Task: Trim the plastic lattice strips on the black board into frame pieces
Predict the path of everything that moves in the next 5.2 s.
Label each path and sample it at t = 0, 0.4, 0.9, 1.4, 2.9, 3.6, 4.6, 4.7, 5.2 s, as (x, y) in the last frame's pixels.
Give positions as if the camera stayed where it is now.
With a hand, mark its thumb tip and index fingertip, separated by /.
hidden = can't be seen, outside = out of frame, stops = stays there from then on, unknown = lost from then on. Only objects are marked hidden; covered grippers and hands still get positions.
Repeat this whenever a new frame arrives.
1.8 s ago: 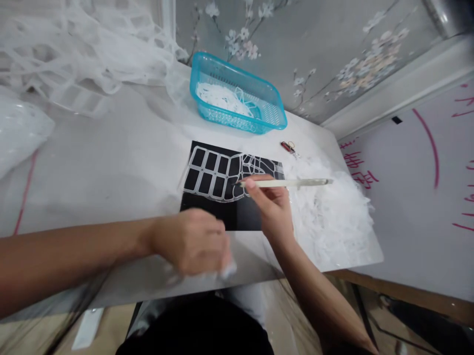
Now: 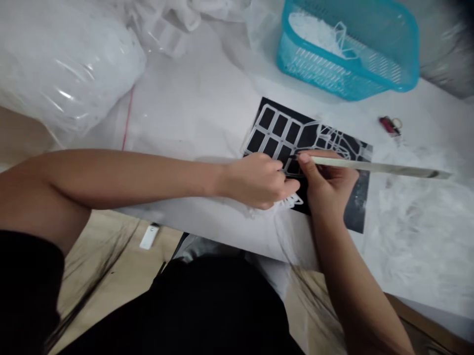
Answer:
white craft knife: (367, 166) (405, 191) (382, 200) (423, 177) hidden (335, 152) (419, 126) (438, 129) (368, 150)
white plastic lattice strip: (305, 144) (305, 151) (299, 150) (304, 151) (303, 152) (304, 153) (303, 150) (306, 150) (322, 161)
bunch of white plastic frame pieces: (287, 201) (283, 187) (281, 190) hidden (273, 199) (265, 191) (264, 174) (268, 173) (274, 164)
left hand: (275, 184)/(275, 186) (277, 170)/(287, 162) (265, 181)/(278, 170) (279, 226)/(277, 219) (265, 184)/(270, 187) (259, 179)/(270, 169) (257, 161)/(284, 154) (263, 160)/(285, 158) (284, 152)/(293, 142)
right hand: (300, 155)/(298, 154) (368, 171)/(369, 166) (366, 174)/(365, 178) (388, 129)/(348, 135) unknown

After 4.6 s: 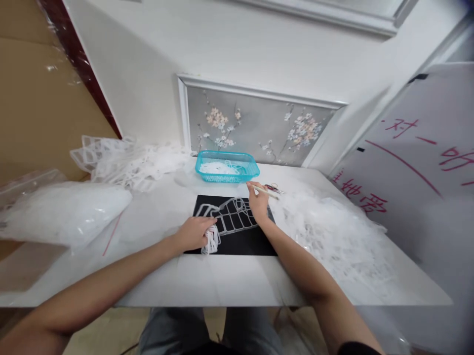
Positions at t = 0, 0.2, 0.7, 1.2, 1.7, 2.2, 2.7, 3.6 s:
white craft knife: (264, 190) (265, 191) (238, 207) (235, 195) (227, 204) (227, 205) stops
bunch of white plastic frame pieces: (211, 240) (211, 237) (207, 229) (189, 211) (201, 232) (212, 251) stops
left hand: (203, 232)/(219, 222) (205, 229)/(217, 224) (210, 220)/(212, 214) (193, 208)/(193, 197) (207, 246)/(210, 249) (203, 245)/(209, 242) stops
right hand: (253, 184)/(248, 182) (248, 187)/(243, 188) (219, 213)/(218, 214) (217, 205)/(218, 202) (210, 214)/(212, 215) stops

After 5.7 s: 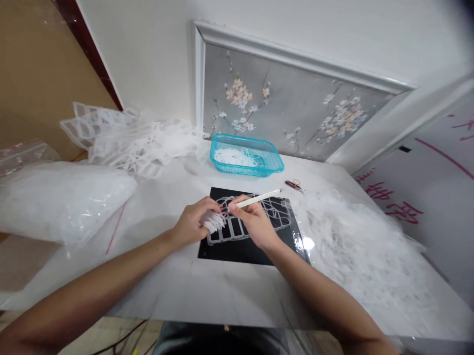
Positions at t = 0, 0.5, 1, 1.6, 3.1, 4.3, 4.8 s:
white craft knife: (256, 199) (255, 197) (235, 205) (234, 208) (269, 163) (270, 215) (262, 225)
bunch of white plastic frame pieces: (213, 221) (206, 215) (197, 213) (199, 214) (202, 217) (217, 238) (224, 266)
left hand: (210, 219)/(219, 211) (207, 214)/(216, 209) (203, 217)/(196, 220) (201, 217)/(198, 221) (203, 219)/(202, 220) (219, 237)/(226, 235) (214, 257)/(227, 257)
right hand: (230, 205)/(230, 207) (233, 201)/(234, 203) (215, 213)/(214, 215) (214, 216)/(212, 216) (244, 161)/(241, 164) (244, 222)/(243, 224) (241, 232)/(239, 233)

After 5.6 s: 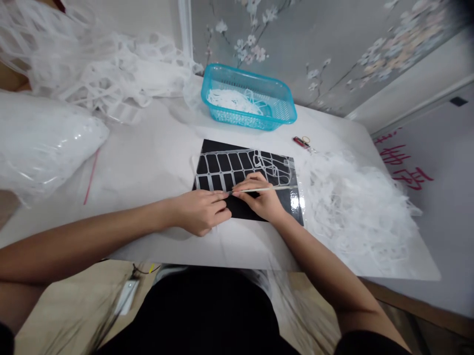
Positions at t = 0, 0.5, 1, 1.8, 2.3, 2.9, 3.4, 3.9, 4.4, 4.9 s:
white craft knife: (263, 189) (259, 184) (290, 158) (261, 181) (250, 189) (252, 191) (246, 201) (248, 116) (271, 176) (276, 172)
white plastic lattice strip: (243, 171) (239, 169) (234, 170) (236, 170) (231, 170) (231, 171) (229, 170) (230, 170) (236, 169) (236, 169)
bunch of white plastic frame pieces: (210, 230) (221, 223) (219, 208) (225, 222) (230, 231) (228, 229) (228, 227) (229, 225) (217, 200) (212, 238)
left hand: (213, 216)/(222, 214) (213, 218)/(225, 212) (209, 208)/(223, 202) unknown
right hand: (236, 193)/(233, 194) (237, 174)/(230, 175) (257, 157)/(255, 160) (229, 185)/(229, 185) (221, 192)/(220, 190) (224, 193)/(221, 194) (223, 193)/(215, 194) (227, 116)/(227, 120) (241, 181)/(241, 184) (243, 173)/(242, 176)

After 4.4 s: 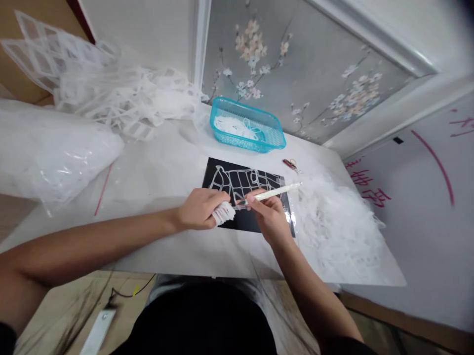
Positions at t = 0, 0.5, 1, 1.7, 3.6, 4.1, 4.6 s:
white craft knife: (272, 192) (276, 189) (239, 194) (240, 194) (290, 215) (292, 194) outside
white plastic lattice strip: (246, 183) (246, 183) (240, 186) (240, 187) (262, 193) (255, 191) (460, 197)
bunch of white plastic frame pieces: (224, 212) (219, 248) (227, 238) (227, 236) (231, 232) (220, 207) (235, 197)
left hand: (219, 211)/(226, 204) (222, 242)/(226, 236) (217, 228)/(214, 224) (217, 226)/(217, 223) (234, 225)/(242, 225) (227, 200)/(227, 195) unknown
right hand: (247, 195)/(247, 198) (249, 189)/(247, 191) (215, 197)/(214, 199) (216, 199)/(215, 201) (263, 220)/(259, 219) (271, 193)/(268, 196) (408, 171)/(395, 173)

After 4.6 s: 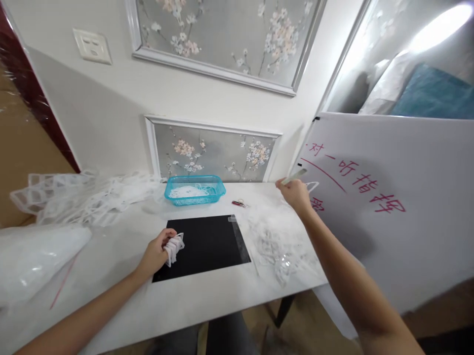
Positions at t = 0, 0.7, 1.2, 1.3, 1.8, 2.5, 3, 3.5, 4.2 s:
white craft knife: (292, 177) (227, 245) (220, 239) stops
bunch of white plastic frame pieces: (181, 241) (188, 216) (196, 192) (196, 192) (197, 194) (216, 190) (215, 192) (211, 193) (209, 194)
right hand: (280, 185)/(281, 188) (227, 221)/(222, 214) (185, 215)/(203, 170) (185, 212)/(203, 170) (204, 198)/(200, 181) (210, 181)/(209, 183) (206, 187)/(207, 181) (202, 188)/(204, 183) (200, 188)/(202, 185)

